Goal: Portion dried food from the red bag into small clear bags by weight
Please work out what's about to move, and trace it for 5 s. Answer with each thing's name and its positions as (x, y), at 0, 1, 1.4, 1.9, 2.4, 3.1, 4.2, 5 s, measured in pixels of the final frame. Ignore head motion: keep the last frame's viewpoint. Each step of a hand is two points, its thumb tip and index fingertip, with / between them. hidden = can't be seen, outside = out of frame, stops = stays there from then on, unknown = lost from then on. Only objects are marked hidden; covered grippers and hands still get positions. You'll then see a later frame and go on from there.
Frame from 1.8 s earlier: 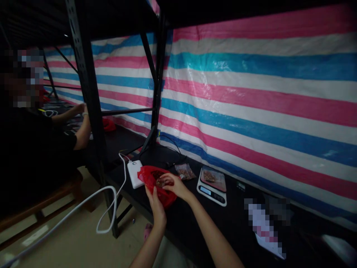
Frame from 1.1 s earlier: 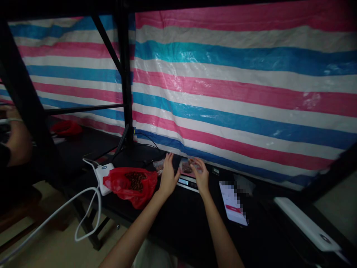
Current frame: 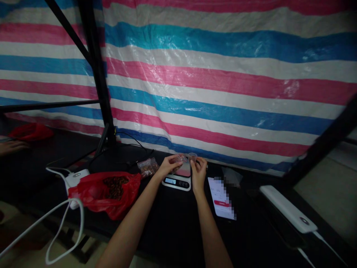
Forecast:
small clear scoop cup: (192, 157) (180, 153) (179, 149) (198, 158) (195, 160) (197, 164) hidden (112, 181)
small clear bag with dried food: (181, 161) (175, 160) (172, 158) (179, 163) (176, 165) stops
left hand: (183, 163)/(183, 155) (178, 161)/(180, 154) (175, 159)/(176, 152) (182, 168)/(182, 158) (163, 156)/(167, 163) (161, 156)/(166, 163) (88, 204)/(90, 196) (100, 190)/(102, 182)
right hand: (192, 161)/(198, 158) (183, 154)/(181, 149) (182, 150)/(178, 145) (197, 161)/(201, 154) (195, 162)/(198, 157) (198, 163)/(200, 157) (120, 180)/(115, 179) (119, 185)/(108, 176)

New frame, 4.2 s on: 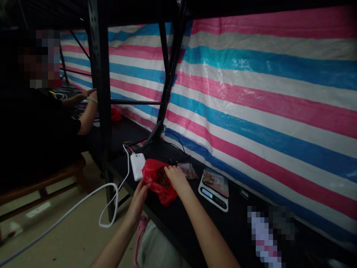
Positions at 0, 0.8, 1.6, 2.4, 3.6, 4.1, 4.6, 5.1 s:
red plastic bag of dried food: (158, 179) (161, 180) (164, 180) (167, 179) stops
small clear scoop cup: hidden (163, 171) (192, 172) (244, 186) (241, 185) (240, 184) (240, 183) (237, 183)
small clear bag with dried food: (214, 179) (214, 179) (214, 179) (214, 179) (214, 179) (214, 179) (222, 179) (223, 181)
left hand: (150, 182)/(149, 176) (156, 174)/(155, 169) (159, 181)/(152, 172) (245, 249)/(250, 233) outside (251, 261)/outside (221, 184)/(223, 172) (225, 183)/(224, 175)
right hand: (170, 173)/(165, 170) (167, 176)/(161, 165) (191, 175)/(194, 166) (242, 185)/(252, 184) (237, 184)/(246, 182) (238, 184)/(246, 182) (241, 184)/(247, 184) (238, 183)/(240, 182)

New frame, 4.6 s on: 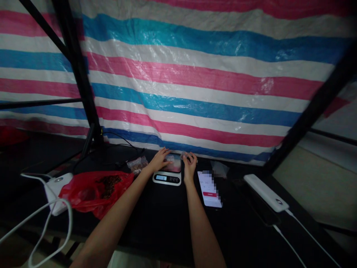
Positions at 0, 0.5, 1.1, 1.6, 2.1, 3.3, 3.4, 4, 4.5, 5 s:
small clear scoop cup: (185, 156) (183, 157) (177, 154) (176, 155) (174, 153) (177, 152) (180, 152) (186, 155) (187, 156) (187, 158)
small clear bag with dried food: (172, 159) (172, 160) (169, 157) (169, 159) (169, 157) (169, 157) (166, 154) (172, 161) (167, 162) (167, 162)
left hand: (172, 163)/(172, 152) (173, 162)/(172, 155) (170, 157)/(170, 153) (173, 160)/(173, 156) (174, 160)/(173, 153) (172, 158)/(172, 152) (170, 154)/(169, 149) (174, 157)/(173, 148) (153, 158)/(154, 157) (155, 161)/(156, 161)
right hand: (185, 157)/(191, 153) (184, 156)/(186, 154) (180, 155)/(181, 151) (177, 156)/(182, 151) (176, 156)/(178, 148) (181, 155)/(183, 148) (184, 155)/(186, 148) (187, 157)/(191, 156) stops

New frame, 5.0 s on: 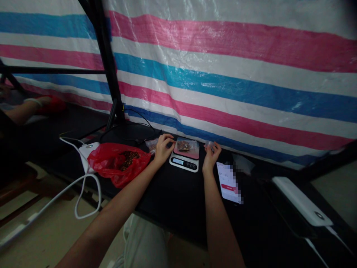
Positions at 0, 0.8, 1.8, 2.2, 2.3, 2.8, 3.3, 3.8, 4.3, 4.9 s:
small clear bag with dried food: (186, 146) (186, 146) (186, 146) (186, 146) (186, 146) (179, 154) (180, 150) (181, 154) (187, 151) (191, 152)
left hand: (174, 143)/(175, 143) (172, 143)/(175, 143) (170, 142)/(172, 142) (171, 143)/(174, 143) (172, 143)/(175, 143) (177, 141)/(177, 139) (178, 142)/(178, 144) (181, 145)/(181, 143) (186, 151)/(185, 150) (188, 154)/(188, 152)
right hand: (209, 145)/(215, 143) (205, 151)/(211, 148) (206, 149)/(209, 144) (197, 148)/(197, 147) (196, 148)/(196, 148) (188, 146)/(186, 145) (190, 146)/(190, 145) (186, 146)/(186, 145) (191, 144)/(190, 144) (193, 143)/(193, 144)

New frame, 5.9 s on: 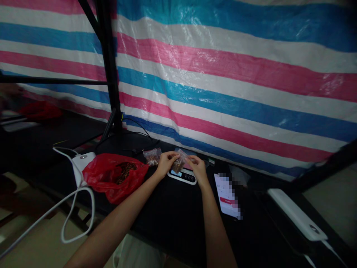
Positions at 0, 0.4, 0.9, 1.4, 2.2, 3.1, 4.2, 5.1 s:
small clear bag with dried food: (180, 162) (179, 162) (179, 165) (182, 163) (180, 163) (180, 166) (179, 166) (169, 157)
left hand: (180, 156)/(181, 156) (178, 154)/(178, 156) (176, 153)/(177, 155) (177, 154)/(177, 155) (178, 154)/(178, 155) (181, 157)/(180, 159) (180, 157)/(180, 158) (166, 146)/(167, 152)
right hand: (186, 158)/(186, 157) (187, 157)/(187, 158) (186, 159)/(185, 159) (189, 157)/(189, 157) (189, 157)/(188, 158) (185, 158)/(185, 159) (184, 158)/(184, 158) (198, 153)/(193, 153)

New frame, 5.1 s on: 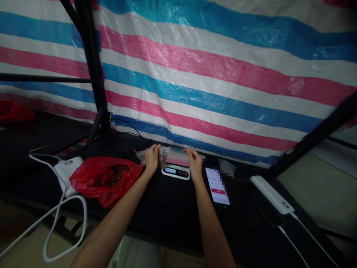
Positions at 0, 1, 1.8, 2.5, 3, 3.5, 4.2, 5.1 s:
small clear bag with dried food: (162, 156) (149, 155) stops
empty small clear bag: hidden (204, 144) (170, 148) (173, 152) (171, 151) (181, 155) (177, 160) (175, 159)
left hand: (159, 145)/(160, 151) (169, 152)/(170, 152) (175, 159)/(175, 160) (176, 160)/(174, 164) (173, 158)/(172, 159) (177, 165)/(184, 159) (182, 169)/(182, 152) (178, 166)/(179, 153)
right hand: (190, 150)/(186, 150) (207, 152)/(207, 151) (177, 157)/(175, 156) (177, 158)/(176, 158) (177, 159)/(176, 161) (182, 159)/(181, 158) (181, 157)/(180, 155) (178, 158)/(178, 153)

